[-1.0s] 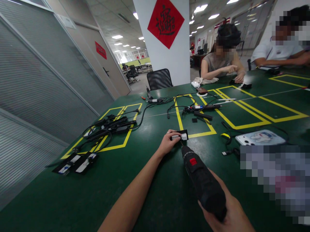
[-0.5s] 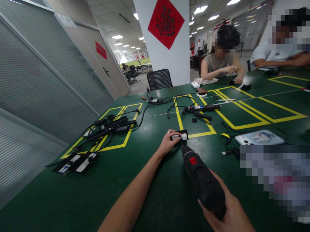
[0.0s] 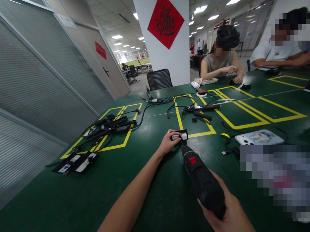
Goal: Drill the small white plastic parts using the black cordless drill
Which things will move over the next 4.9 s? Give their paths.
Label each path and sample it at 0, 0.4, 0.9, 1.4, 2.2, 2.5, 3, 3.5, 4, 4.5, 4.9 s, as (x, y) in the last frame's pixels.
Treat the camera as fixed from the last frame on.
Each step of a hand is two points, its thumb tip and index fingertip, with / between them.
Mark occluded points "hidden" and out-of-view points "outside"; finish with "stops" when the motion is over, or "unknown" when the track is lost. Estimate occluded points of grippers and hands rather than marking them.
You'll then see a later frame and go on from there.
black cordless drill: (201, 179) (202, 178) (202, 179) (203, 178) (203, 178) (203, 178) (202, 178) (201, 178) (201, 180) (190, 179) (190, 179)
left hand: (181, 139)/(182, 135) (181, 139)/(182, 135) (180, 139)/(182, 135) (181, 138)/(182, 135) (180, 137)/(182, 135) (181, 137)/(182, 135) (180, 137)/(182, 135) (181, 139)/(182, 135) (181, 141)/(183, 136) (182, 143)/(184, 136) (183, 145)/(184, 135)
right hand: (206, 200)/(205, 170) (205, 200)/(204, 170) (206, 200)/(205, 170) (205, 199)/(205, 170) (205, 200)/(205, 169) (206, 200)/(205, 170) (206, 201)/(205, 170) (205, 202)/(206, 169) (212, 202)/(210, 174) (203, 174)/(205, 151) (186, 133)/(182, 130)

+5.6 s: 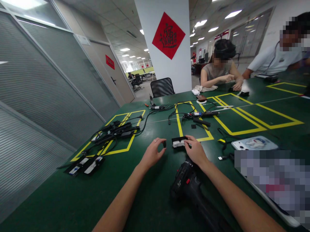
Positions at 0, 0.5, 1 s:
left hand: (165, 149)/(167, 142) (144, 158)/(148, 153) (188, 144)/(187, 135)
right hand: (186, 142)/(183, 141) (187, 142)/(183, 140) (186, 139)/(183, 135)

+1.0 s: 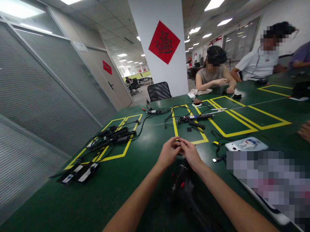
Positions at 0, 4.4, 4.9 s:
white plastic part in black holder: (178, 144) (88, 198) (94, 194)
right hand: (180, 142)/(178, 138) (175, 152)/(174, 153) (180, 154)/(173, 147)

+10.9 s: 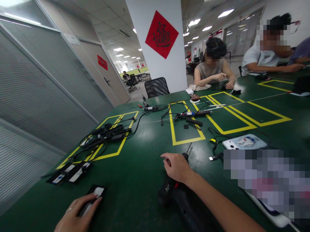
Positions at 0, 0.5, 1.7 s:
white plastic part in black holder: (92, 200) (122, 173) (160, 155)
left hand: (99, 200)/(96, 194) (126, 174)/(127, 171) (163, 159)/(162, 144)
right hand: (165, 161)/(160, 157) (165, 161)/(160, 157) (162, 154)/(161, 156)

